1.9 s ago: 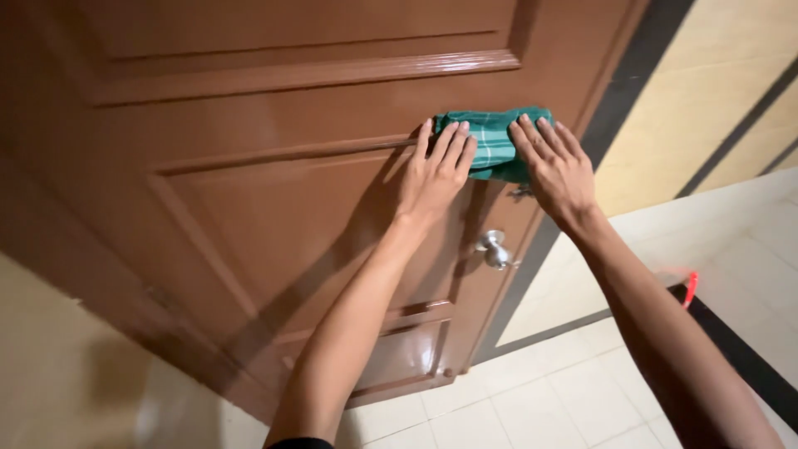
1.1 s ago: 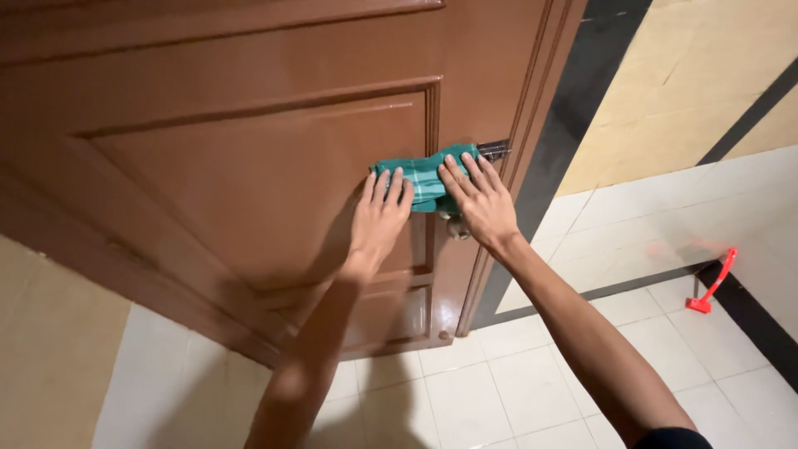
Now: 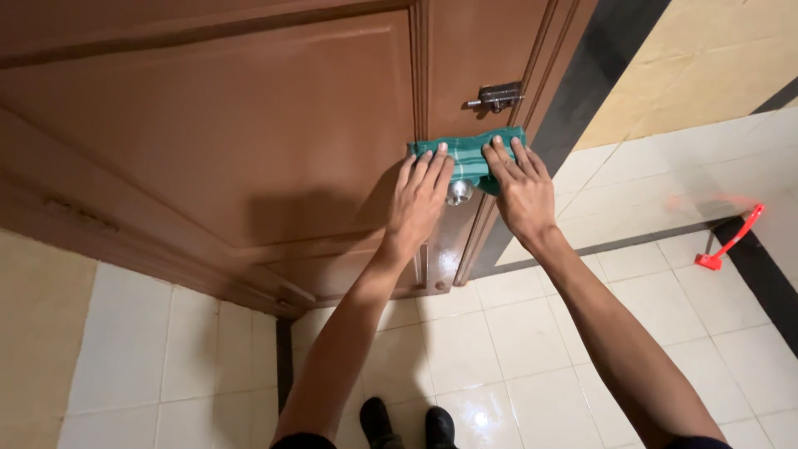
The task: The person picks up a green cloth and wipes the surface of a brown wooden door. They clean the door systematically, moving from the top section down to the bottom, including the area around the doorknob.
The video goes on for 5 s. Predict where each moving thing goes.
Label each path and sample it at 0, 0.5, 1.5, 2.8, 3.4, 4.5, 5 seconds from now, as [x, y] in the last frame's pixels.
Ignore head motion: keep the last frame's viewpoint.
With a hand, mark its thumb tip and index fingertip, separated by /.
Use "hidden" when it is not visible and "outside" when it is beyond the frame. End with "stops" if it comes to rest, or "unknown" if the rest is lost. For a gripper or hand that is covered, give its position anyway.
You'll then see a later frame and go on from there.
green checked cloth: [468, 160] [465, 160] [465, 170] [468, 187] [464, 185] [454, 188] [463, 187]
left hand: [438, 185]/[447, 158] [437, 182]/[446, 157] [460, 192]/[454, 172] [458, 215]/[453, 202] [455, 194]/[448, 177] [458, 216]/[437, 185] [456, 197]/[447, 172]
right hand: [508, 183]/[489, 145] [505, 184]/[486, 147] [462, 183]/[487, 152] [446, 202]/[462, 162] [459, 193]/[478, 168] [443, 210]/[447, 165] [459, 197]/[479, 168]

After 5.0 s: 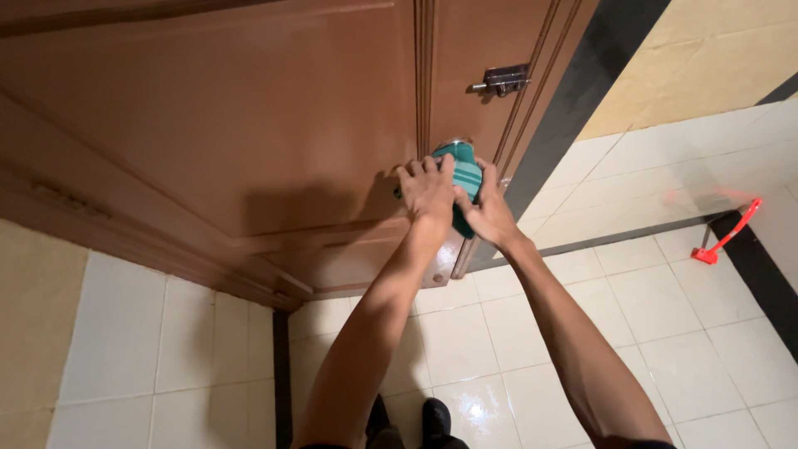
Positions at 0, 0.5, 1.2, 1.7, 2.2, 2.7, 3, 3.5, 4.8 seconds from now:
green checked cloth: [459, 177] [458, 173] [451, 175] [465, 181] [443, 177] [451, 187] [456, 185] [441, 183] [452, 184]
left hand: [452, 187]/[442, 160] [441, 202]/[434, 168] [432, 207]/[429, 166] [449, 202]/[444, 165] [441, 207]/[425, 176] [439, 210]/[425, 174] [449, 204]/[432, 166] [439, 215]/[421, 171] [438, 215]/[434, 172]
right hand: [456, 189]/[476, 157] [448, 192]/[475, 168] [443, 192]/[469, 162] [464, 184]/[470, 174] [435, 199]/[461, 164] [443, 196]/[460, 174] [456, 190]/[462, 179] [432, 202]/[460, 160] [444, 205]/[469, 169]

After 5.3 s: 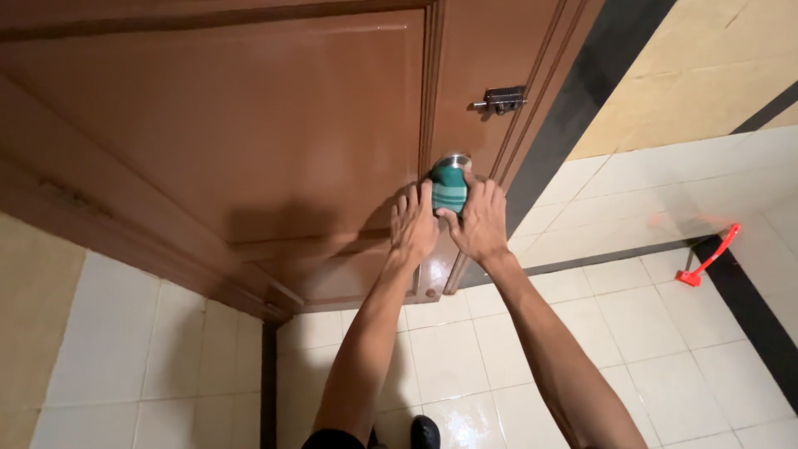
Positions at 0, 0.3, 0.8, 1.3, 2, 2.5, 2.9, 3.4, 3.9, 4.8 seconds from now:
green checked cloth: [449, 191] [458, 190] [450, 211] [446, 215] [395, 208] [351, 206] [365, 190] [360, 137] [352, 76] [421, 25]
left hand: [431, 219]/[428, 181] [436, 214]/[437, 182] [434, 236]/[429, 202] [429, 237]/[420, 204] [379, 217]/[370, 195] [341, 221]/[325, 197] [354, 211]/[352, 179] [344, 157]/[346, 128] [331, 101]/[339, 63] [392, 49]/outside
right hand: [436, 209]/[469, 171] [454, 208]/[490, 179] [449, 224]/[476, 202] [442, 230]/[473, 206] [401, 224]/[431, 190] [372, 218]/[373, 185] [386, 202]/[383, 169] [389, 156]/[378, 124] [377, 94]/[374, 65] [423, 40]/outside

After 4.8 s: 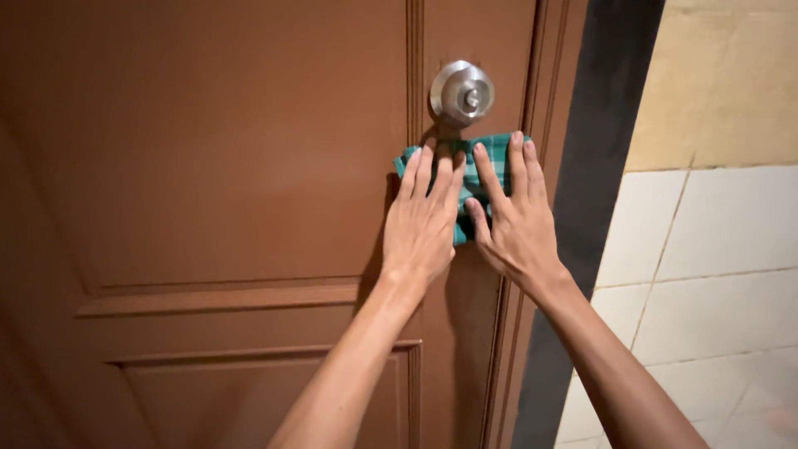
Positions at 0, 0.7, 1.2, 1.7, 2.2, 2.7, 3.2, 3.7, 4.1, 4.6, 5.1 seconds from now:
green checked cloth: [465, 183] [460, 239] [445, 307] [423, 381] [414, 443] outside [428, 339] [398, 331] [392, 331] [371, 290] [365, 320]
left hand: [436, 218]/[457, 157] [450, 283]/[449, 211] [426, 335]/[435, 283] [401, 409]/[410, 359] outside/[400, 419] outside/[403, 439] [406, 358]/[414, 322] [374, 357]/[378, 313] [372, 359]/[370, 315] [343, 318]/[341, 279] [336, 353]/[337, 309]
right hand: [471, 200]/[480, 147] [465, 254]/[471, 207] [452, 324]/[455, 280] [439, 408]/[432, 354] outside/[422, 422] outside/[431, 436] [473, 357]/[448, 324] [399, 377]/[413, 313] [425, 362]/[408, 311] [399, 325]/[384, 275] [406, 357]/[384, 303]

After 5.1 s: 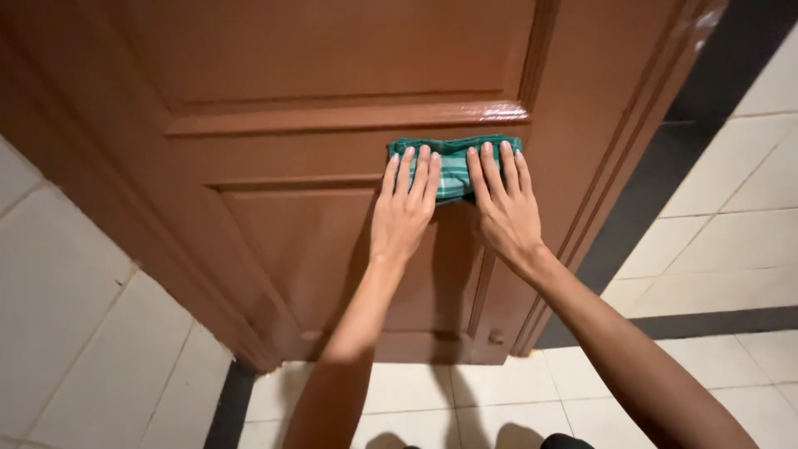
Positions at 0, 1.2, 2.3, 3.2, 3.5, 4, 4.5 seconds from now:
green checked cloth: [453, 167] [275, 158] [331, 148] [383, 97] [385, 142] [381, 177] [305, 186]
left hand: [425, 192]/[431, 154] [267, 204]/[242, 147] [308, 182]/[313, 130] [363, 130]/[366, 72] [361, 173]/[366, 123] [356, 211]/[365, 165] [285, 213]/[283, 168]
right hand: [483, 203]/[474, 152] [311, 176]/[277, 134] [370, 177]/[347, 139] [415, 135]/[406, 81] [427, 173]/[406, 126] [416, 210]/[398, 165] [344, 210]/[314, 174]

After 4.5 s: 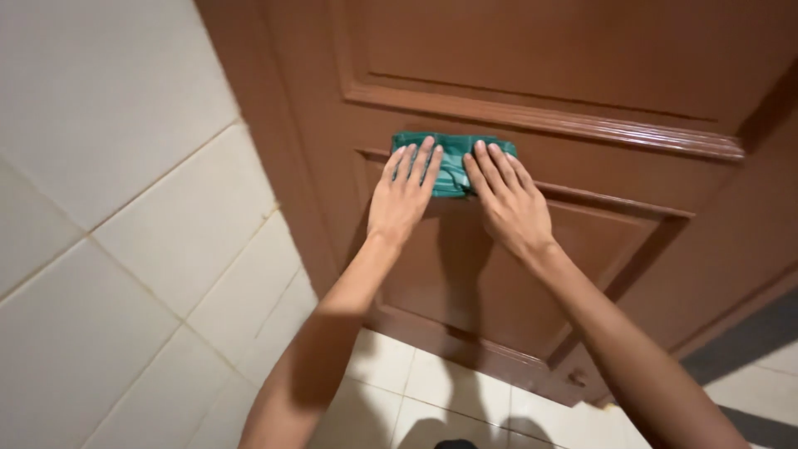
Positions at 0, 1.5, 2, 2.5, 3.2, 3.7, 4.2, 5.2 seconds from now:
green checked cloth: [453, 163] [333, 187] [333, 238] [342, 228] [375, 157] [477, 178] [560, 210] [535, 298]
left hand: [422, 183]/[435, 146] [324, 213]/[317, 182] [335, 260]/[321, 235] [349, 267]/[332, 231] [356, 201]/[362, 155] [450, 205]/[464, 173] [534, 228]/[552, 202] [520, 309]/[529, 289]
right hand: [482, 191]/[470, 154] [358, 204]/[333, 171] [357, 251]/[330, 225] [365, 239]/[338, 213] [412, 173]/[388, 139] [507, 199]/[502, 162] [583, 239]/[593, 201] [552, 315]/[556, 290]

